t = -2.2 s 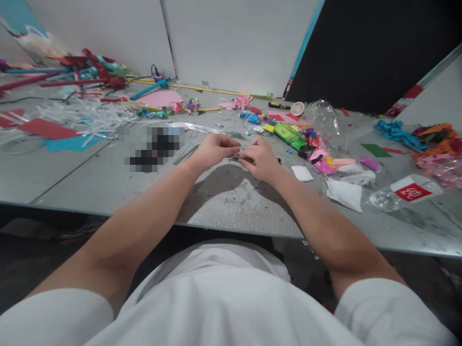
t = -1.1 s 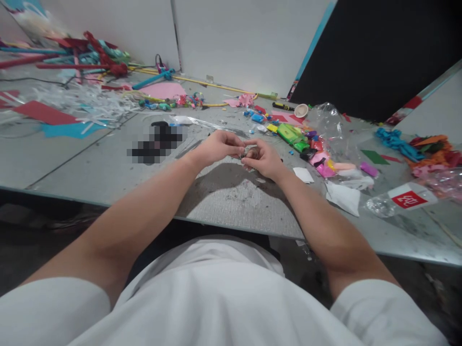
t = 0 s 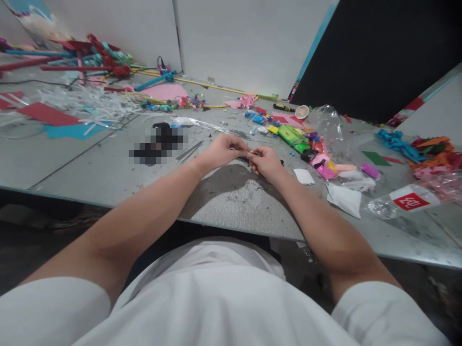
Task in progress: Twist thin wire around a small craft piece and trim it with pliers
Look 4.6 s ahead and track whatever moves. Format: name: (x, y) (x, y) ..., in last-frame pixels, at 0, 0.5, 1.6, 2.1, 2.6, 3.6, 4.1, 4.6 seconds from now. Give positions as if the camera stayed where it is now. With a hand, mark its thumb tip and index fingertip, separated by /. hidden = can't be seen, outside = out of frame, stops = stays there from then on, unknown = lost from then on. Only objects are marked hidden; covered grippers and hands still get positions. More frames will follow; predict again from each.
left hand: (250, 153)/(249, 154) (248, 147)/(250, 142) (247, 150)/(249, 148) (245, 152)/(250, 148) (248, 139)/(242, 149) (252, 148)/(244, 154) (246, 148)/(242, 155) (250, 155)/(245, 159)
right hand: (240, 150)/(248, 158) (251, 143)/(252, 148) (250, 139)/(254, 150) (248, 140)/(254, 153) (252, 142)/(254, 152) (238, 153)/(250, 150) (239, 152)/(248, 154) (245, 154)/(251, 152)

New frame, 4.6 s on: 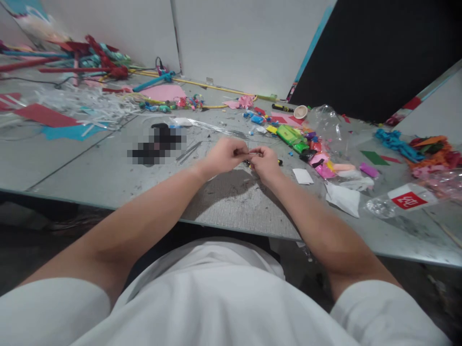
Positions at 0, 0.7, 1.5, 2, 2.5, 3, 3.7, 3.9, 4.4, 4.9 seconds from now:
small silver wire craft piece: (250, 153) (248, 144) (248, 147) stops
left hand: (248, 155)/(243, 159) (240, 144)/(244, 141) (246, 149)/(248, 144) (246, 152)/(248, 149) (246, 152)/(248, 150) (247, 148)/(245, 148) (245, 150)/(244, 150) (244, 150)/(245, 149) (246, 152)/(246, 153) (244, 149)/(244, 149)
right hand: (243, 154)/(250, 152) (253, 143)/(250, 143) (247, 143)/(250, 149) (250, 150)/(254, 152) (247, 148)/(251, 155) (247, 146)/(249, 148) (245, 147)/(250, 152) (248, 145)/(249, 153) (248, 149)/(252, 155) (247, 145)/(251, 149)

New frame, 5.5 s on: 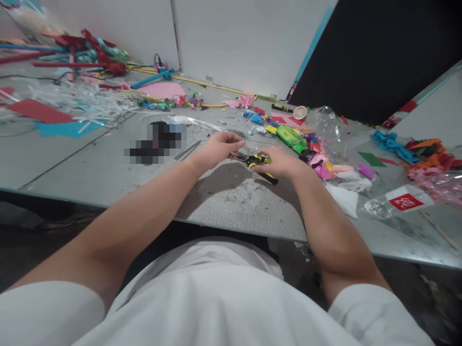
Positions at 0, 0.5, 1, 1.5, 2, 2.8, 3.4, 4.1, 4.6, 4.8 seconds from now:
small silver wire craft piece: (243, 144) (241, 137) (236, 134) (237, 134) (236, 134) (237, 134) (234, 131) (228, 125) (234, 132) (234, 133)
black and yellow needle-nose pliers: (256, 162) (263, 155) (267, 146) (265, 148) (264, 148) (267, 142) (267, 143) (260, 148) (259, 153) (259, 152)
left hand: (244, 144)/(243, 146) (241, 137)/(240, 140) (236, 141)/(235, 145) (236, 139)/(236, 145) (237, 137)/(236, 144) (238, 133)/(235, 137) (234, 126)/(230, 130) (226, 118)/(225, 124) (232, 123)/(233, 127) (232, 124)/(235, 127)
right hand: (250, 169)/(255, 159) (264, 165)/(262, 160) (265, 153)/(264, 144) (263, 154)/(261, 147) (262, 154)/(259, 149) (264, 148)/(266, 143) (265, 150)/(264, 144) (256, 156)/(256, 151) (252, 161)/(253, 159) (252, 161)/(254, 159)

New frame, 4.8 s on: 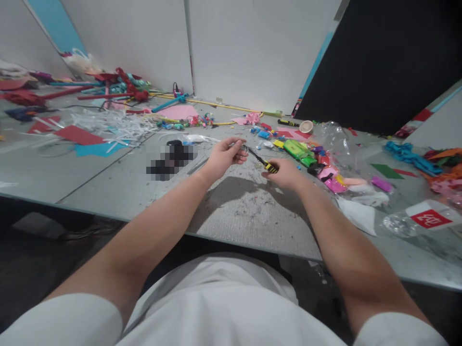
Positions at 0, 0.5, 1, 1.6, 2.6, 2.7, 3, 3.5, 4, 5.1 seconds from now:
small silver wire craft piece: (244, 149) (244, 147) (243, 148) (241, 147) (241, 146) (240, 146) (236, 145) (236, 146) (240, 142) (240, 150)
black and yellow needle-nose pliers: (269, 166) (268, 167) (266, 167) (268, 168) (270, 161) (273, 159) (276, 157) (268, 162) stops
left hand: (242, 141)/(245, 143) (243, 141)/(244, 143) (242, 144)/(243, 148) (240, 142)/(241, 146) (237, 148)/(241, 141) (237, 146)/(239, 144) (234, 141)/(235, 149) (234, 134)/(233, 145) (241, 139)/(239, 145) (242, 140)/(238, 149)
right hand: (262, 174)/(264, 172) (259, 173)/(264, 174) (257, 174)/(264, 178) (260, 172)/(263, 173) (265, 166)/(269, 162) (268, 165)/(271, 160) (272, 163)/(273, 157) (269, 170)/(265, 161) (272, 171)/(269, 164) (274, 172)/(268, 167)

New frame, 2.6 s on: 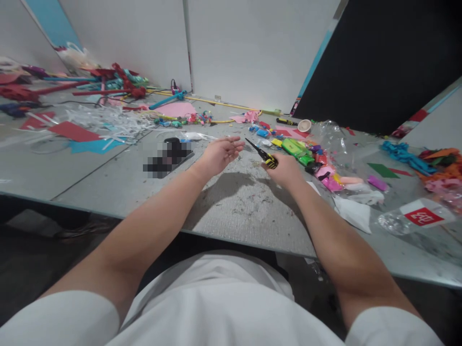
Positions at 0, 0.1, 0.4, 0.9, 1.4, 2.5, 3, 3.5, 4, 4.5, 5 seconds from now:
left hand: (234, 146)/(239, 139) (235, 144)/(237, 142) (231, 139)/(233, 147) (232, 133)/(230, 143) (238, 137)/(236, 143) (240, 138)/(235, 148) (240, 140)/(235, 150) (239, 139)/(233, 148) (235, 141)/(232, 149) (236, 136)/(231, 144) (242, 144)/(234, 147)
right hand: (262, 165)/(266, 160) (266, 163)/(269, 159) (269, 162)/(270, 156) (267, 168)/(262, 160) (270, 170)/(266, 163) (271, 170)/(266, 166) (272, 171)/(265, 163) (270, 170)/(266, 165) (270, 168)/(269, 162) (266, 170)/(265, 164) (269, 168)/(268, 158)

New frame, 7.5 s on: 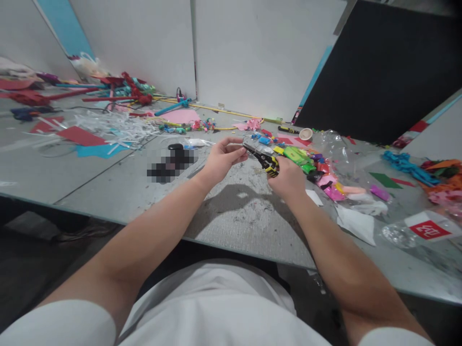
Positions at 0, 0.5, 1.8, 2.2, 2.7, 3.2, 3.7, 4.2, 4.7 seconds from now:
small silver wire craft piece: (244, 143) (243, 144) hidden (244, 152) (253, 164) (257, 170) stops
black and yellow needle-nose pliers: (270, 164) (270, 164) (271, 168) (268, 176) (266, 183) (266, 183) (266, 183) (266, 183) hidden
right hand: (272, 174)/(271, 161) (272, 173)/(271, 163) (271, 174)/(273, 169) (261, 183)/(267, 176) (263, 161)/(259, 168) (257, 163)/(261, 169) (257, 161)/(262, 168) (259, 161)/(261, 169) (260, 164)/(264, 164)

